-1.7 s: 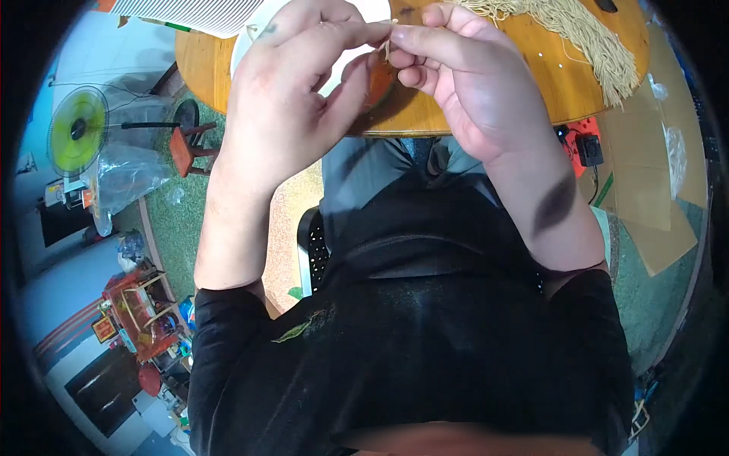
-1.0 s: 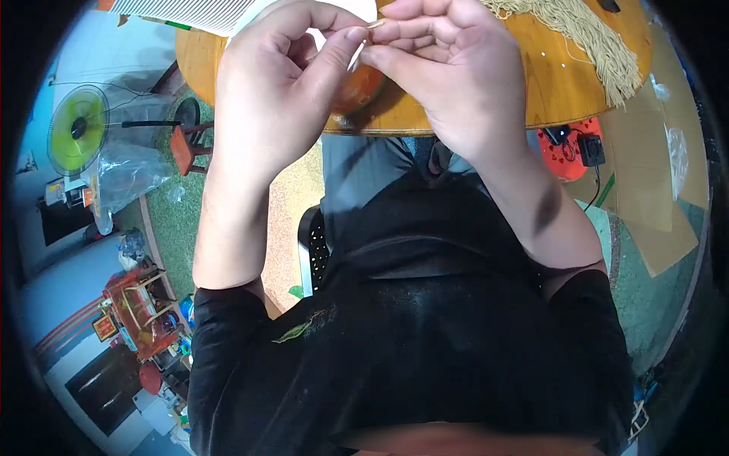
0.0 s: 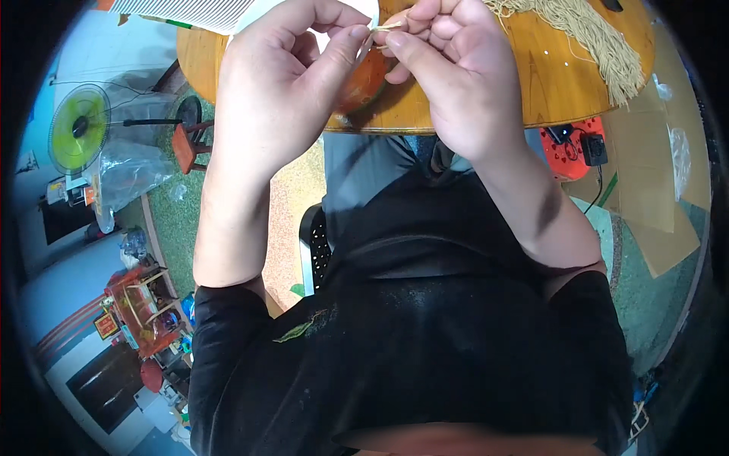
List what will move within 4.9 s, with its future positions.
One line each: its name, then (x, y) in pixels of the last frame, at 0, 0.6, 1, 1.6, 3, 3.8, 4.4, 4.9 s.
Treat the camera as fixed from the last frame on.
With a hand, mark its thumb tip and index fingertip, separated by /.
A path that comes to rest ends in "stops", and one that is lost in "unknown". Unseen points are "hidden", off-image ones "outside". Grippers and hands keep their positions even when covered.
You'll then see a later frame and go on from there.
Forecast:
orange paper bucket with white interior: (336, 59) (337, 60) (345, 69) (349, 66) (319, 86) (315, 81) (316, 61) (338, 66)
beige string: (382, 28) (387, 33) (371, 37) (376, 47) (373, 80) (356, 61) (404, 56) (380, 41)
left hand: (353, 36)/(351, 24) (367, 45)/(369, 35) (357, 29)/(365, 26) (356, 28)/(363, 18) (340, 85)/(358, 43) (341, 63)/(351, 39) (346, 59)/(348, 35) (348, 33)/(351, 12)
right hand: (388, 32)/(409, 19) (394, 34)/(417, 18) (396, 32)/(404, 24) (383, 56)/(399, 30) (407, 81)/(416, 51) (374, 85)/(376, 76) (427, 57)/(406, 47) (415, 20)/(407, 13)

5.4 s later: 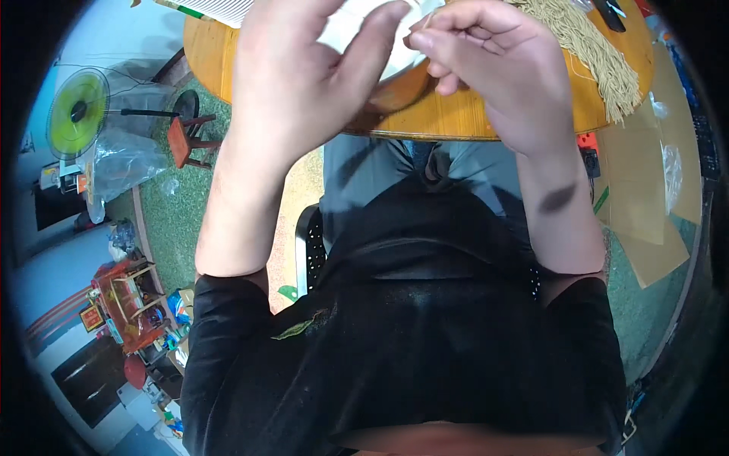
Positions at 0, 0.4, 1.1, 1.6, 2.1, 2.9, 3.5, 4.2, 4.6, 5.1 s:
orange paper bucket with white interior: (382, 57) (359, 54) (374, 58) (371, 56) (391, 50) (413, 65) (417, 69) (413, 79) (416, 88) (421, 87)
beige string: (419, 23) (426, 25) (461, 40) (465, 67) (479, 66) (479, 67) (477, 76) (464, 70) (461, 72) (462, 58)
left hand: (394, 6)/outside (431, 58)/(417, 28) (407, 50)/(406, 35) (431, 69)/(427, 59) (433, 68)/(436, 69) (460, 67)/(463, 67) (464, 90)/(462, 87) (453, 65)/(454, 77) (458, 64)/(459, 69) (458, 62)/(461, 64)
right hand: (465, 80)/(444, 67) (441, 45)/(426, 34) (490, 59)/(483, 25) (503, 82)/(504, 42) (524, 71)/(524, 38) (500, 77)/(529, 53) (488, 62)/(501, 33) (466, 90)/(469, 74) (463, 91)/(469, 85) (468, 78)/(467, 66)

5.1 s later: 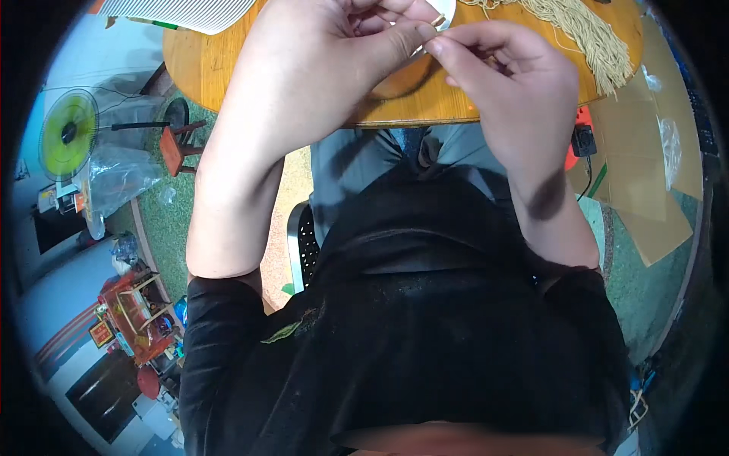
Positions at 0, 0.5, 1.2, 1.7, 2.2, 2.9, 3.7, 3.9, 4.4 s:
orange paper bucket with white interior: (393, 63) (391, 66) (390, 67) (390, 44) (311, 83) (317, 67) (327, 63) (350, 54) (357, 54)
beige string: (435, 27) (427, 32) (431, 37) (443, 24) (412, 40) (398, 12) (401, 14) (419, 14) (418, 16)
left hand: (429, 31)/(433, 32) (408, 20)/(420, 14) (423, 42)/(438, 21) (383, 61)/(400, 10) (397, 90)/(406, 48) (363, 16)/outside outside outside outside
right hand: (445, 49)/(444, 37) (435, 47)/(441, 38) (453, 54)/(442, 34) (464, 14)/(455, 26) (481, 61)/(451, 44) (472, 47)/(503, 19) (412, 38)/(400, 33) (472, 31)/(452, 18) (479, 41)/(462, 29)

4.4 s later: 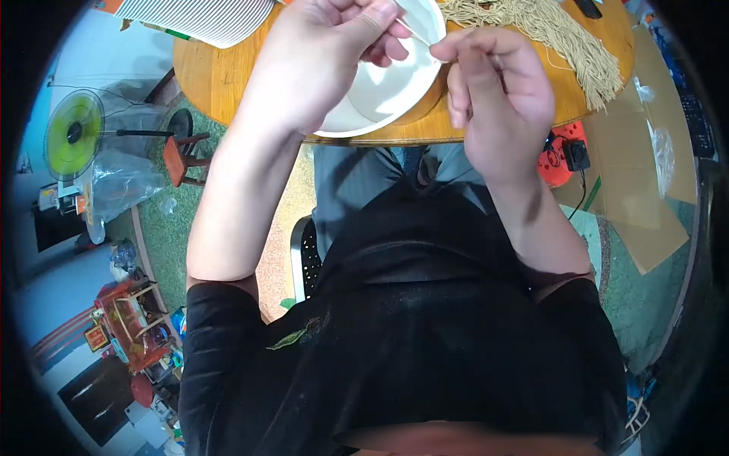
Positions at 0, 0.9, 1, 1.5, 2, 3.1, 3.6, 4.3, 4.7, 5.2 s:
orange paper bucket with white interior: (364, 71) (372, 70) (373, 72) (365, 58) (364, 73) (365, 68) (362, 71) (359, 83) stops
beige string: (419, 36) (457, 44) (471, 39) (479, 69) (473, 66) (471, 77) (471, 77) (455, 85) stops
left hand: (393, 11)/(400, 20) (466, 36)/(477, 25) (464, 41)/(489, 23) (450, 94)/(480, 52) (455, 74)/(481, 55) (445, 92)/(443, 90) (450, 92)/(446, 94) (449, 103)/(436, 108) stops
right hand: (473, 59)/(458, 48) (442, 64)/(437, 62) (451, 63)/(441, 61) (473, 87)/(463, 74) (466, 87)/(473, 79) (467, 90)/(477, 84) (496, 82)/(492, 64) (482, 81)/(475, 65) (468, 75)/(471, 59) (472, 87)/(468, 67)

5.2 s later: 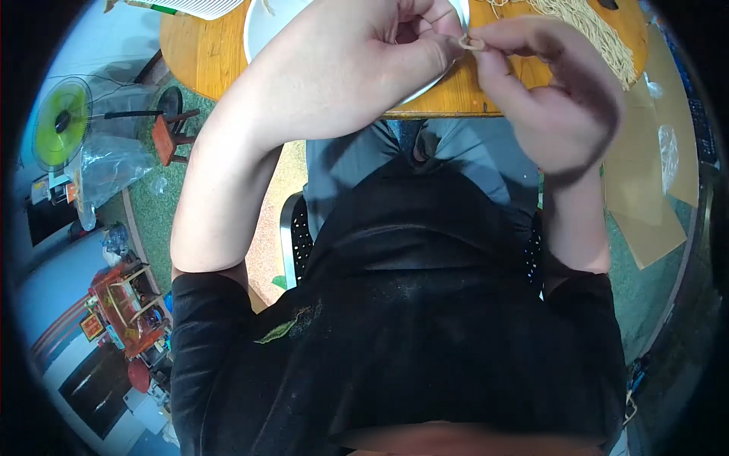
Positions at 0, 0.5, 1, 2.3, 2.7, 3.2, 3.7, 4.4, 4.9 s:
orange paper bucket with white interior: (359, 40) (364, 41) (367, 39) (353, 2) outside outside outside hidden hidden
beige string: (470, 43) (478, 58) (478, 66) (458, 70) outside outside outside hidden hidden
left hand: (471, 69)/(456, 72) (477, 46)/(509, 17) (477, 78)/(501, 71) (427, 40)/(413, 34) outside (485, 75)/(454, 15) (457, 37)/(420, 4) outside (379, 35)/(346, 3)
right hand: (490, 53)/(488, 28) (461, 70)/(485, 93) (468, 69)/(501, 102) (545, 155)/(563, 92) unknown

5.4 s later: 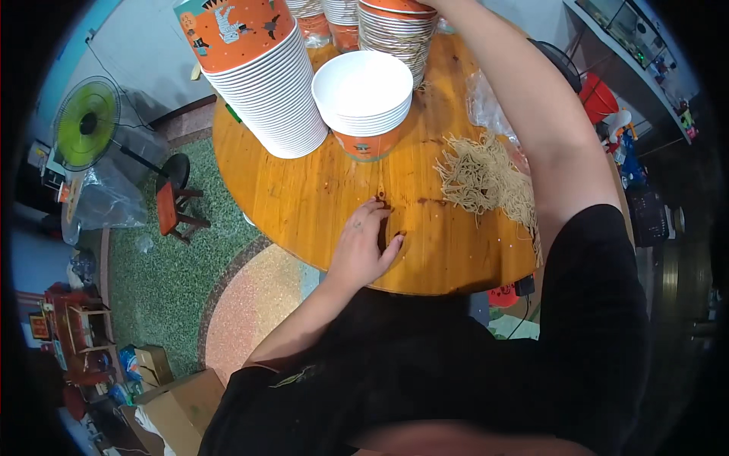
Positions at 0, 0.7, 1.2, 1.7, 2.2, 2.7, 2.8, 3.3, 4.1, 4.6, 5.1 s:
stack of paper buckets with string handles: (396, 34) (405, 48) (410, 43) (441, 80) (468, 117) (468, 117) (468, 117) (468, 117) (468, 117) (468, 117) hidden
orange paper bucket with white interior: (362, 82) (362, 82) (362, 82) (362, 82) (362, 82) (357, 88) (357, 91) (353, 98) (347, 103) (361, 89) (455, 178)
left hand: (397, 237)/(387, 213) (392, 236)/(383, 211) (398, 236)/(389, 210) (396, 234)/(388, 211) (395, 235)/(389, 217) (371, 157)/(356, 122) (371, 156)/(361, 123) (370, 163)/(363, 133) (366, 152)/(354, 127) (372, 150)/(359, 127) (346, 182)/(320, 157)
right hand: outside outside outside (441, 14)/outside (406, 85)/(407, 62) (377, 112)/(379, 108) (382, 114)/(383, 112) (382, 125)/(381, 122) (377, 125)/(374, 123) (398, 85)/(395, 81) (517, 194)/(510, 188)

